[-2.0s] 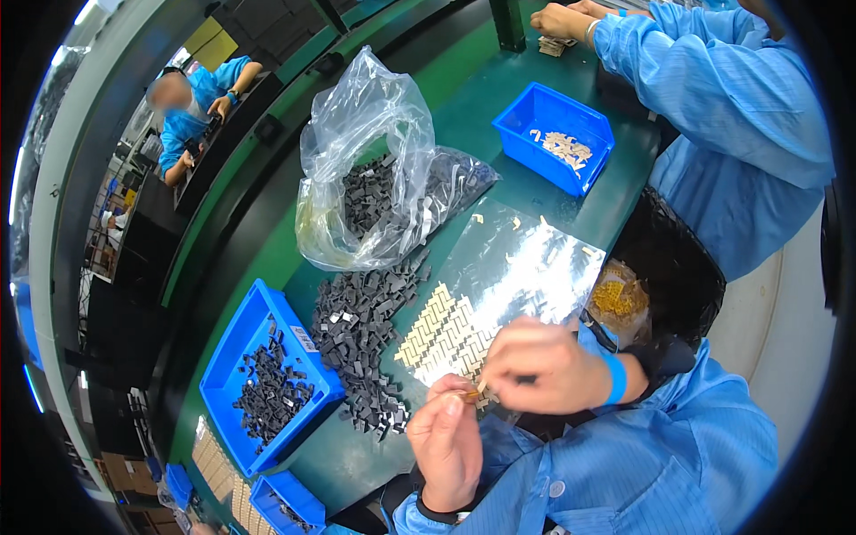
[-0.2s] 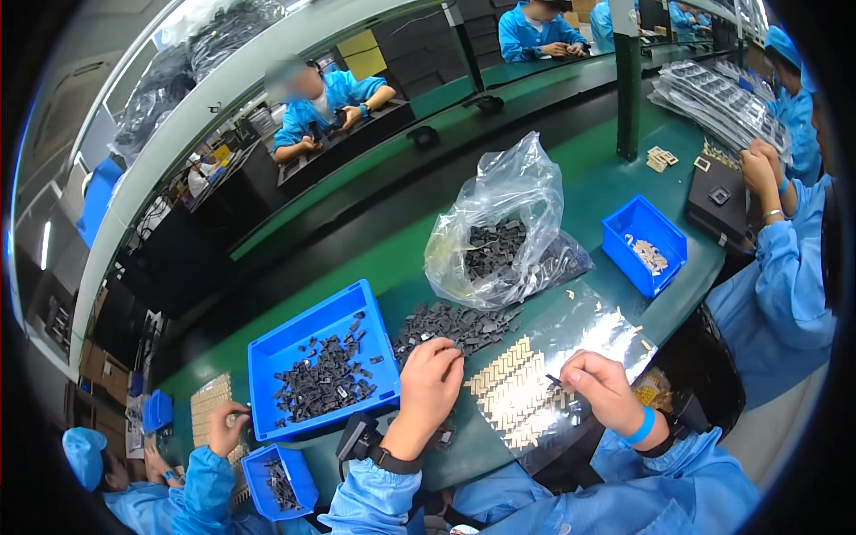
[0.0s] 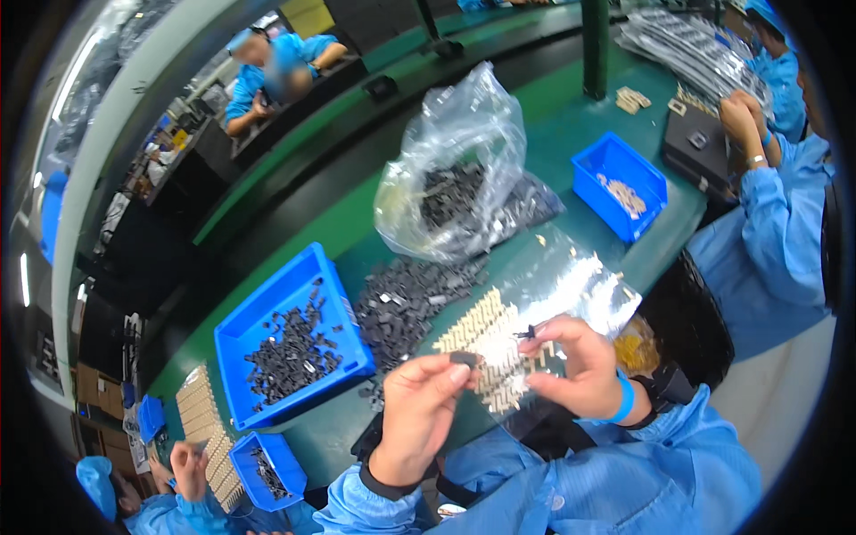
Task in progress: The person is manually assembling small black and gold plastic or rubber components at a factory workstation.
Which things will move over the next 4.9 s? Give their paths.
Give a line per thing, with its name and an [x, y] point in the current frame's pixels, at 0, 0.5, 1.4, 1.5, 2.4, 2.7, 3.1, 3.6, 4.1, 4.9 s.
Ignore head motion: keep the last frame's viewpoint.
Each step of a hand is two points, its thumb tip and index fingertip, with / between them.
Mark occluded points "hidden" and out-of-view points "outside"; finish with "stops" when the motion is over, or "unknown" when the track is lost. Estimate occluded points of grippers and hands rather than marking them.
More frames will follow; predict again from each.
small black plastic piece: [463, 360] [515, 416] [504, 402] [504, 402] [505, 403] [499, 404] [506, 408] [509, 414] [511, 404] hidden
black adhesive strip with gold backing: [526, 333] [517, 400] [508, 394] [509, 394] [507, 399] [506, 400] hidden hidden hidden hidden
left hand: [455, 375]/[463, 363] [506, 429]/[506, 385] [504, 422]/[500, 396] [504, 422]/[500, 396] [495, 419]/[496, 401] [497, 417]/[493, 395] [508, 423]/[504, 393] [500, 426]/[511, 407] [506, 416]/[504, 393] [273, 459]/[257, 439]
right hand: [527, 384]/[534, 344] [526, 428]/[525, 391] [518, 409]/[525, 403] [518, 407]/[528, 401] [511, 416]/[523, 405] [511, 413]/[516, 395] [512, 415]/[519, 413] [514, 420]/[529, 412] [509, 390]/[524, 409] [563, 496]/[556, 494]

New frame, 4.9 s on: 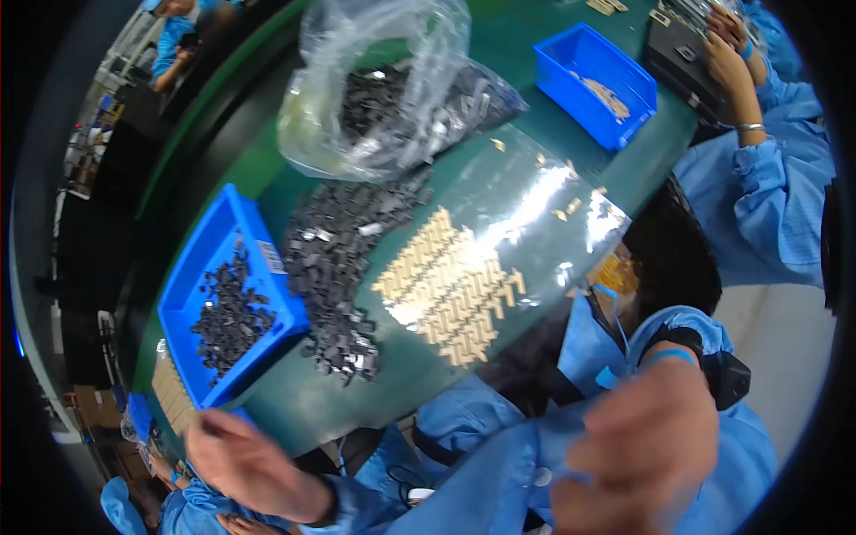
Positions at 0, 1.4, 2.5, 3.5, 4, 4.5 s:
left hand: [219, 442]/[199, 421] [485, 375]/[469, 337] [497, 389]/[468, 344] [486, 404]/[491, 394] [481, 403]/[490, 397] [481, 399]/[490, 383]
right hand: [546, 508]/[537, 513] [608, 222]/[596, 203] [530, 338]/[523, 323] [513, 402]/[509, 383] [594, 233]/[589, 219] [501, 389]/[500, 378]

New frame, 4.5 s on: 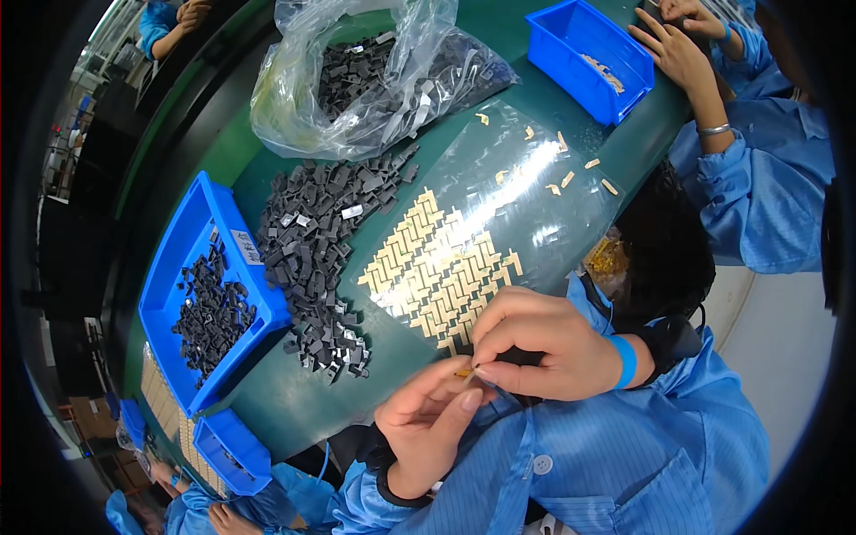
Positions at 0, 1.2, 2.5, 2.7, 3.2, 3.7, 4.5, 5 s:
black adhesive strip with gold backing: [467, 373] [459, 371] [462, 387] [471, 383] [469, 289] [469, 304] [464, 337] [458, 320]
left hand: [466, 390]/[473, 372] [460, 386]/[457, 370] [444, 409]/[463, 408] [455, 411]/[471, 410] [320, 284]/[313, 266] [337, 280]/[336, 271] [438, 383]/[447, 354] [445, 382]/[439, 355]
right hand: [485, 379]/[483, 368] [471, 380]/[454, 364] [478, 390]/[474, 378] [482, 392]/[484, 381] [487, 306]/[488, 294] [488, 321]/[490, 312] [477, 391]/[468, 336] [476, 376]/[467, 330]

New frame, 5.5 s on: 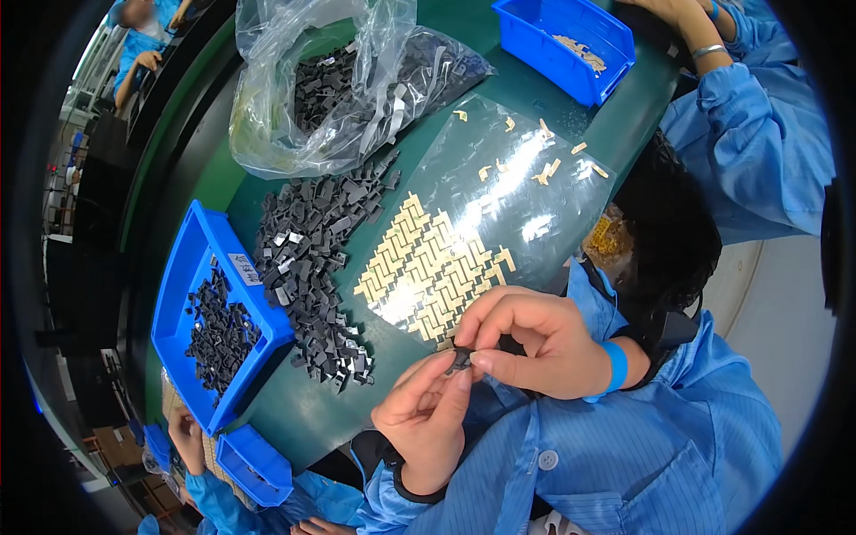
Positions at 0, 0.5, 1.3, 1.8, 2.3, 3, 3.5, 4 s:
small black plastic piece: [460, 361] [460, 362] [459, 357] [458, 362] [468, 371] [300, 409] hidden hidden
left hand: [463, 382]/[442, 352] [467, 384]/[448, 357] [455, 379]/[446, 356] [463, 383]/[444, 351] [474, 378]/[456, 338] [294, 433]/[288, 404] [480, 370]/[449, 325] [480, 352]/[459, 325]
right hand: [481, 367]/[481, 355] [477, 370]/[485, 361] [472, 370]/[485, 362] [476, 374]/[472, 349] [470, 380]/[477, 369] [505, 350]/[521, 326] [501, 353]/[496, 336] [500, 350]/[488, 339]

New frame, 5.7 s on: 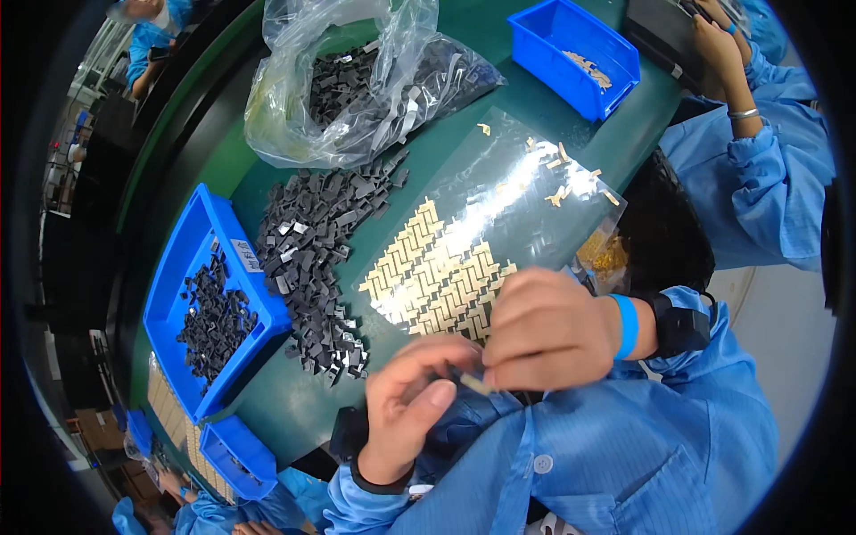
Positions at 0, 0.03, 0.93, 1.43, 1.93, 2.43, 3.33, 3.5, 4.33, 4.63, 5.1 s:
black adhesive strip with gold backing: [475, 384] [475, 395] [471, 373] [456, 353] [451, 355] [442, 359] [433, 369] [437, 364] [460, 376] [466, 370] [470, 284]
left hand: [458, 399]/[464, 360] [456, 401]/[469, 368] [473, 389]/[470, 373] [455, 375]/[468, 363] [448, 375]/[446, 357] [445, 383]/[445, 364] [431, 385]/[449, 372] [433, 377]/[463, 369] [445, 400]/[459, 400] [455, 393]/[463, 387] [357, 327]/[335, 316]
right hand: [513, 387]/[498, 377] [513, 395]/[498, 384] [492, 376]/[490, 365] [513, 305]/[515, 297] [472, 368]/[470, 359] [460, 377]/[452, 366] [456, 377]/[454, 367] [465, 369]/[466, 365] [483, 376]/[485, 364] [474, 375]/[485, 364] [492, 292]/[500, 288]

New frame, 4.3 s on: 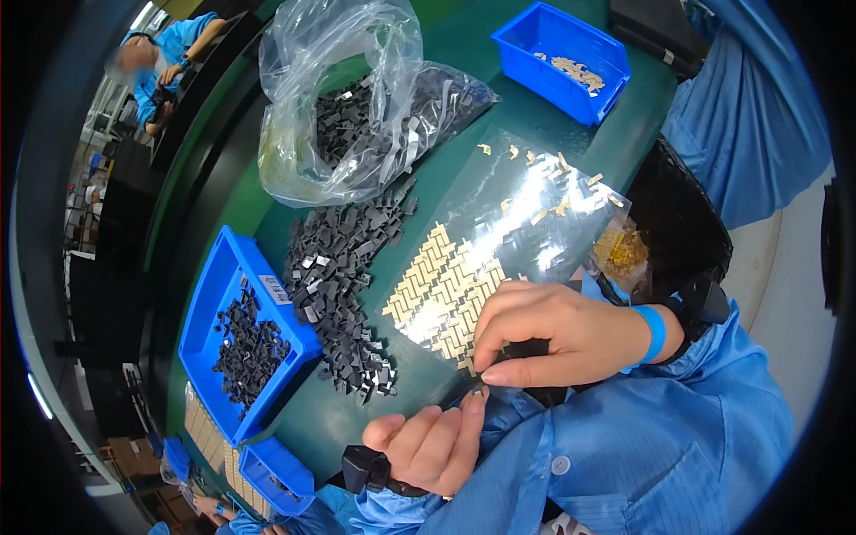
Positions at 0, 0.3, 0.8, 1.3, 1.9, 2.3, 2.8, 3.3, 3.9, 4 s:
small black plastic piece: hidden hidden hidden hidden hidden hidden [400, 363] [450, 350] stops
black adhesive strip with gold backing: [479, 384] [484, 378] [481, 298] [488, 304] [484, 311] [484, 311] [462, 334] [461, 357] [474, 339] [469, 341]
left hand: [467, 407]/[479, 406] [477, 401]/[482, 395] [384, 345]/[363, 336] [370, 330]/[361, 323] [370, 335]/[365, 320] [360, 335]/[353, 318] [378, 380]/[381, 356] [433, 370]/[422, 333] [432, 373]/[438, 336] [434, 374]/[440, 338]
right hand: [497, 382]/[499, 372] [490, 382]/[500, 372] [503, 304]/[510, 300] [510, 310]/[515, 307] [506, 319]/[511, 316] [503, 319]/[509, 315] [480, 348]/[474, 332] [473, 369]/[458, 351] [489, 357]/[487, 341] [487, 357]/[484, 344]

